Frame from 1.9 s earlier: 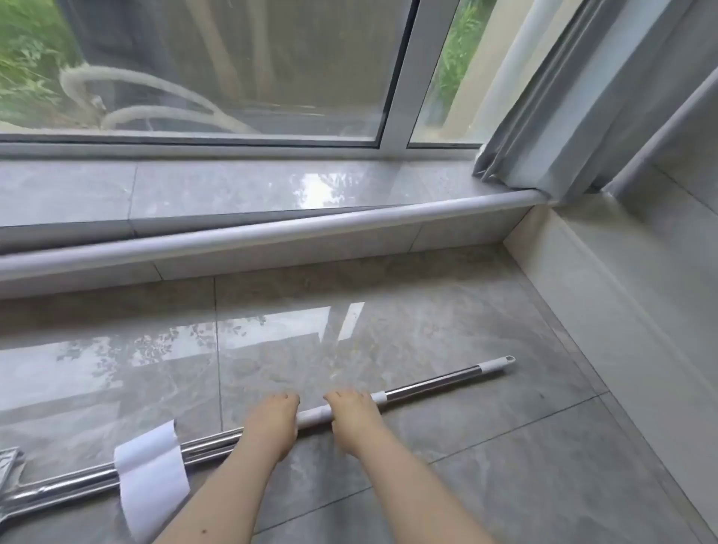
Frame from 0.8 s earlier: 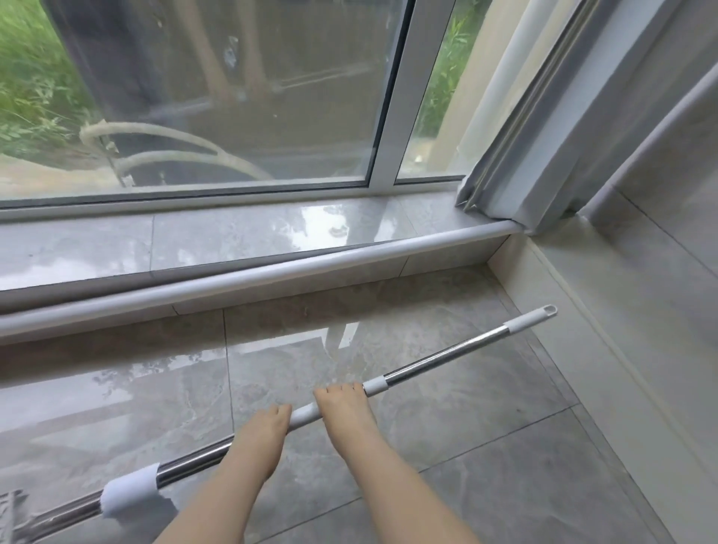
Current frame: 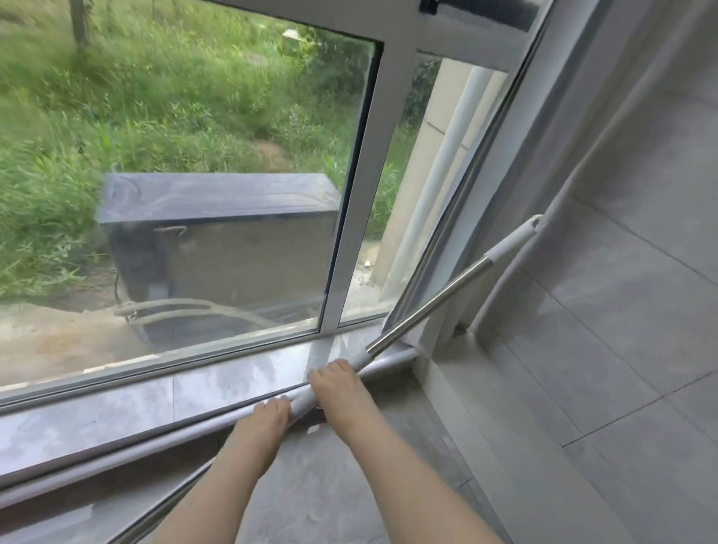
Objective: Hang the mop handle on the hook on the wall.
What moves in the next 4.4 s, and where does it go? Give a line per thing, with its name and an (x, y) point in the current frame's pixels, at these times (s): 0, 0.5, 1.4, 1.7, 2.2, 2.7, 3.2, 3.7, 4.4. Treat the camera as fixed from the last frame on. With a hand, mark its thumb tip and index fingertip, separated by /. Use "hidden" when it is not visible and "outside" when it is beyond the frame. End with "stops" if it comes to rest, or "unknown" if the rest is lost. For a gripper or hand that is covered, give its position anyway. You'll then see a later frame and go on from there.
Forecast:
flat mop with steel and white handle: (280, 415) (397, 297) outside outside outside outside outside outside outside
left hand: (265, 429)/(285, 403) (373, 304)/(389, 302) outside outside outside outside outside outside outside
right hand: (327, 398)/(316, 380) (467, 253)/(474, 257) outside outside outside outside outside outside outside

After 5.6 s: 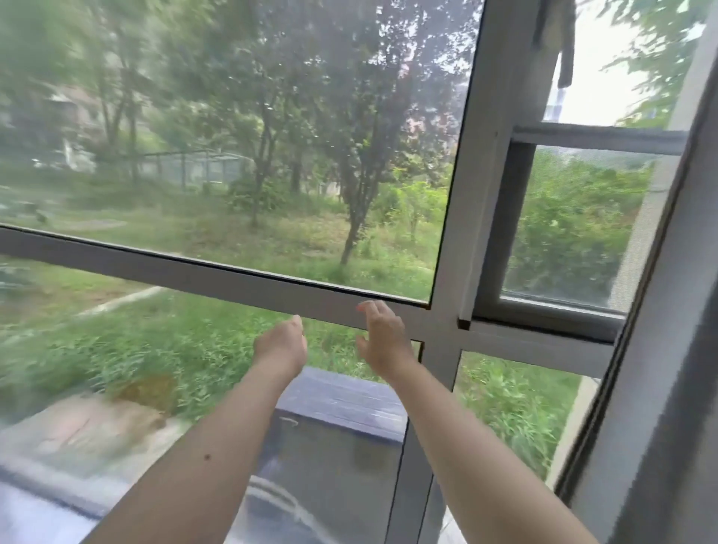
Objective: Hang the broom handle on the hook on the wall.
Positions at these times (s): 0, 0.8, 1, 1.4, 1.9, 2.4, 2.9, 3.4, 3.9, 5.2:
left hand: (293, 330)/(295, 335) outside outside unknown
right hand: (360, 332)/(359, 307) outside outside outside unknown

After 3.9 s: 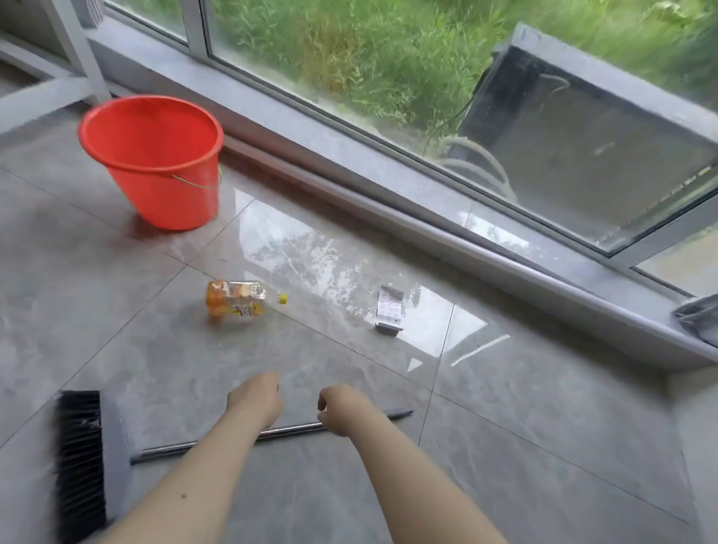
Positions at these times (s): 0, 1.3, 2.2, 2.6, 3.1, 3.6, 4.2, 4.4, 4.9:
gray broom with black bristles: (230, 441) (232, 435) (341, 332) (488, 219) hidden hidden hidden hidden hidden
left hand: (273, 389)/(273, 390) (277, 447)/(283, 422) (336, 332)/(341, 332) (471, 228)/(476, 224) unknown
right hand: (326, 410)/(323, 404) (317, 417)/(328, 405) (377, 294)/(359, 286) (562, 154)/(604, 125) unknown

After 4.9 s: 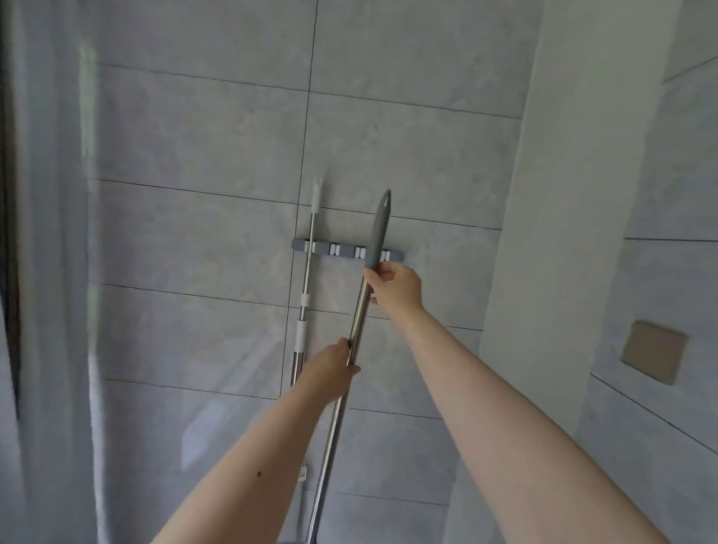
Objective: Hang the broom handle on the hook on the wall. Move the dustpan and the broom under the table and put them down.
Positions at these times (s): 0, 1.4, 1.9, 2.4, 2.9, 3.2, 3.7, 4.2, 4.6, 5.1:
gray broom with black bristles: (346, 381) (384, 322) (383, 318) (382, 321) (375, 328) stops
left hand: (356, 362)/(344, 355) (385, 293)/(381, 292) (380, 294)/(378, 288) (379, 293)/(379, 290) (369, 309)/(372, 307) (376, 353)/(381, 351) (354, 453)/(354, 440) outside outside outside
right hand: (363, 272)/(364, 276) (390, 246)/(393, 245) (384, 243)/(389, 246) (386, 247)/(389, 247) (404, 288)/(402, 282) (410, 332)/(404, 327) (402, 420)/(394, 416) outside outside outside

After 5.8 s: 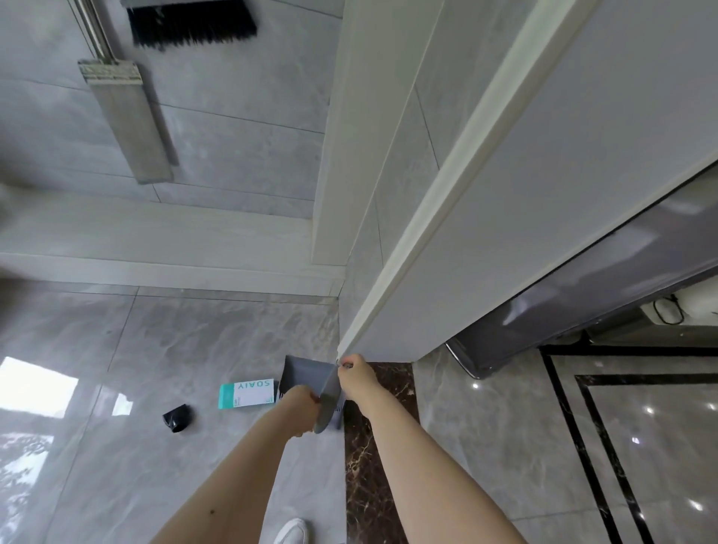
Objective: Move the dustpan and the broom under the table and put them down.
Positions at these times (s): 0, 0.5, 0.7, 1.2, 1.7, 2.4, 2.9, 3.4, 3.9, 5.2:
gray long-handled dustpan: (314, 393) (276, 458) (231, 524) outside outside hidden hidden hidden hidden outside
left hand: (314, 408)/(311, 408) (236, 483)/(234, 503) outside outside unknown
right hand: (344, 367)/(340, 362) (267, 431)/(266, 417) (209, 496)/(208, 478) outside unknown

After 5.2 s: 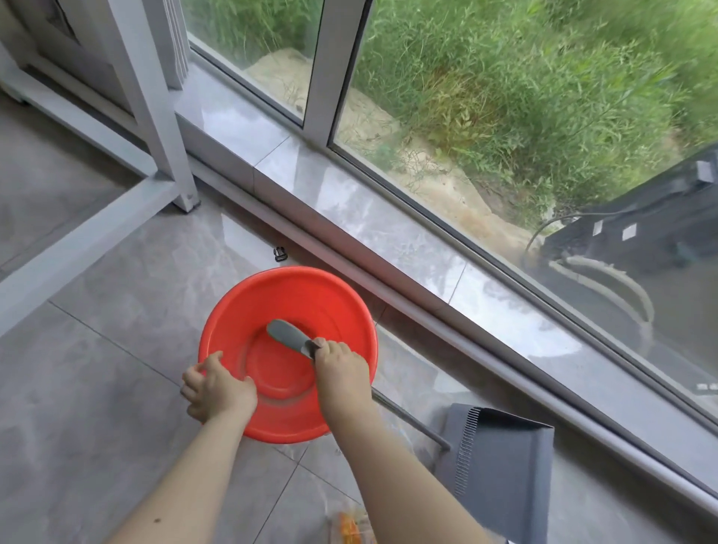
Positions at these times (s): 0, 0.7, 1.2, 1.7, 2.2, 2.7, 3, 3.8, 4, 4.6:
gray long-handled dustpan: (482, 460) (484, 481) (506, 527) outside outside hidden hidden hidden hidden hidden
red plastic bucket: (288, 352) (314, 345) (316, 355) (289, 425) (179, 511) outside hidden hidden hidden hidden
left hand: (245, 379)/(218, 355) (259, 420)/(252, 414) (288, 437)/(277, 435) (297, 434)/(298, 454) outside unknown
right hand: (308, 387)/(319, 373) (312, 420)/(315, 406) (344, 421)/(333, 406) (373, 445)/(366, 428) outside unknown

